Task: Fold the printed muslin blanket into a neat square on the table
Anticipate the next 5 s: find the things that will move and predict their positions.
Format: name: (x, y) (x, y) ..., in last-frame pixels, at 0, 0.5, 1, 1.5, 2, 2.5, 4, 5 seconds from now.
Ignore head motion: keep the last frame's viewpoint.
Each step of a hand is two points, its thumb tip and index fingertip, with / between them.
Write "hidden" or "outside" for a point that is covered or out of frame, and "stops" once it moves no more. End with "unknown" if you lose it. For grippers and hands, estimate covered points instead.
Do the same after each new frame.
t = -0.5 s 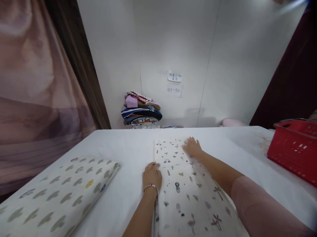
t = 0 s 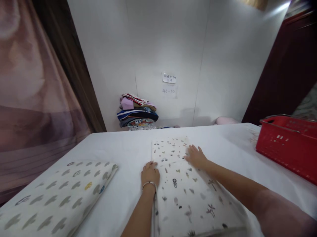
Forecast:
white muslin blanket with small animal and plant print: (181, 179) (181, 179) (181, 179) (181, 179) (181, 179) (181, 179) (183, 175) (186, 174)
left hand: (154, 170)/(157, 164) (155, 170)/(158, 165) (152, 224)/(164, 209) outside/(172, 232) outside/(175, 227) outside/(163, 226) (173, 216)/(173, 202) (166, 165)/(165, 166)
right hand: (186, 157)/(188, 150) (225, 228)/(213, 201) (243, 228)/(228, 204) outside/(238, 219) (251, 229)/(233, 218) (248, 225)/(231, 215) (244, 220)/(221, 203) (220, 153)/(211, 143)

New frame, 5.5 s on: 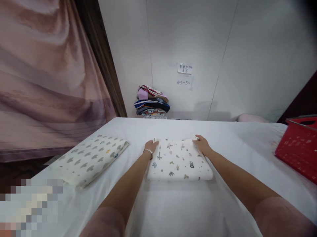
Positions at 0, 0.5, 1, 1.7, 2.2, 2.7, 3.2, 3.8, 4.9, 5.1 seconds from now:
white muslin blanket with small animal and plant print: (179, 160) (179, 159) (179, 159) (179, 160) (197, 167) (203, 168) (208, 176) (206, 180) stops
left hand: (158, 142)/(157, 144) (159, 143)/(155, 140) (160, 141)/(155, 140) (158, 143)/(153, 142) (173, 165)/(168, 166) (180, 169)/(178, 172) (179, 153)/(178, 154) (181, 148)/(181, 145) (180, 147)/(177, 141) (180, 148)/(177, 141)
right hand: (195, 141)/(195, 135) (193, 141)/(195, 136) (195, 143)/(196, 137) (197, 157)/(200, 148) (210, 142)/(209, 132) (221, 157)/(227, 152) (195, 142)/(192, 139) (187, 142)/(182, 140) (184, 143)/(178, 140) (185, 143)/(180, 144)

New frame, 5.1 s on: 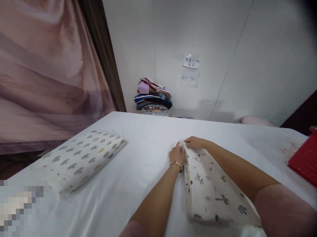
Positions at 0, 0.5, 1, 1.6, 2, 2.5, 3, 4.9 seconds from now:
white muslin blanket with small animal and plant print: (213, 190) (212, 189) (211, 186) (210, 174) (210, 174) (212, 181) (211, 180) (253, 207)
left hand: (183, 150)/(180, 142) (182, 148)/(180, 143) (187, 152)/(182, 147) (182, 161)/(182, 161) (182, 165)/(184, 167) (191, 153)/(186, 156) (190, 155)/(183, 156) (234, 204)/(252, 182)
right hand: (188, 146)/(183, 146) (188, 145)/(184, 145) (193, 153)/(189, 145) (190, 177)/(187, 163) (197, 186)/(192, 170) (233, 179)/(232, 168) (232, 180)/(232, 169) unknown

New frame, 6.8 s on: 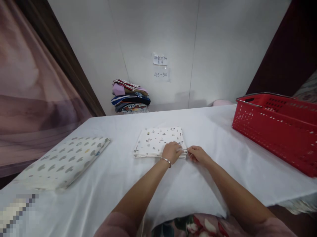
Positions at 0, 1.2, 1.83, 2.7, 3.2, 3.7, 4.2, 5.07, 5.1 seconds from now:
left hand: (183, 151)/(182, 150) (181, 148)/(181, 148) (183, 154)/(181, 154) (169, 153)/(171, 151) (137, 157)/(136, 151) (132, 147)/(134, 142) (132, 152)/(134, 144) (134, 154)/(135, 149) (134, 154)/(135, 149)

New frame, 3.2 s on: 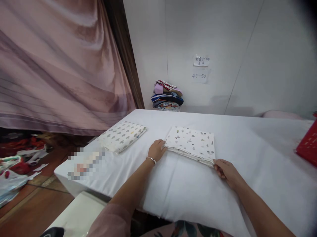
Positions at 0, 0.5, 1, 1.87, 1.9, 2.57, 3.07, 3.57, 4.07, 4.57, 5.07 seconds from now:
left hand: (166, 148)/(166, 143) (163, 138)/(166, 134) (162, 142)/(164, 136) (163, 144)/(165, 140) (163, 144)/(165, 140) (169, 141)/(166, 141) (169, 149)/(165, 146) (175, 159)/(177, 152) (176, 156)/(179, 153) (177, 155)/(181, 150) (177, 157)/(180, 150)
right hand: (213, 160)/(217, 168) (213, 160)/(216, 167) (212, 157)/(216, 165) (211, 159)/(215, 166) (211, 159)/(215, 166) (211, 155)/(214, 163) (215, 161)/(220, 167) (221, 172)/(216, 160) (217, 167)/(212, 161) (216, 162)/(211, 157) (222, 171)/(212, 159)

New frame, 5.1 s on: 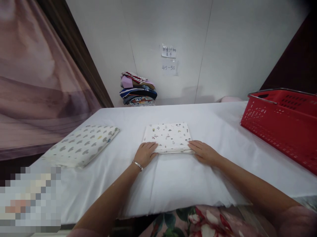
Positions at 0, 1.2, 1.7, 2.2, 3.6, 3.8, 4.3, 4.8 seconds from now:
left hand: (157, 153)/(159, 145) (157, 153)/(158, 144) (171, 151)/(170, 138) (157, 149)/(162, 139) (146, 150)/(154, 143) (145, 152)/(154, 145) (145, 146)/(149, 139) (151, 127)/(147, 126)
right hand: (197, 154)/(188, 146) (191, 144)/(187, 141) (189, 139)/(186, 135) (192, 142)/(188, 139) (192, 143)/(185, 143) (193, 147)/(184, 146) (190, 130)/(187, 127) (181, 124)/(183, 119)

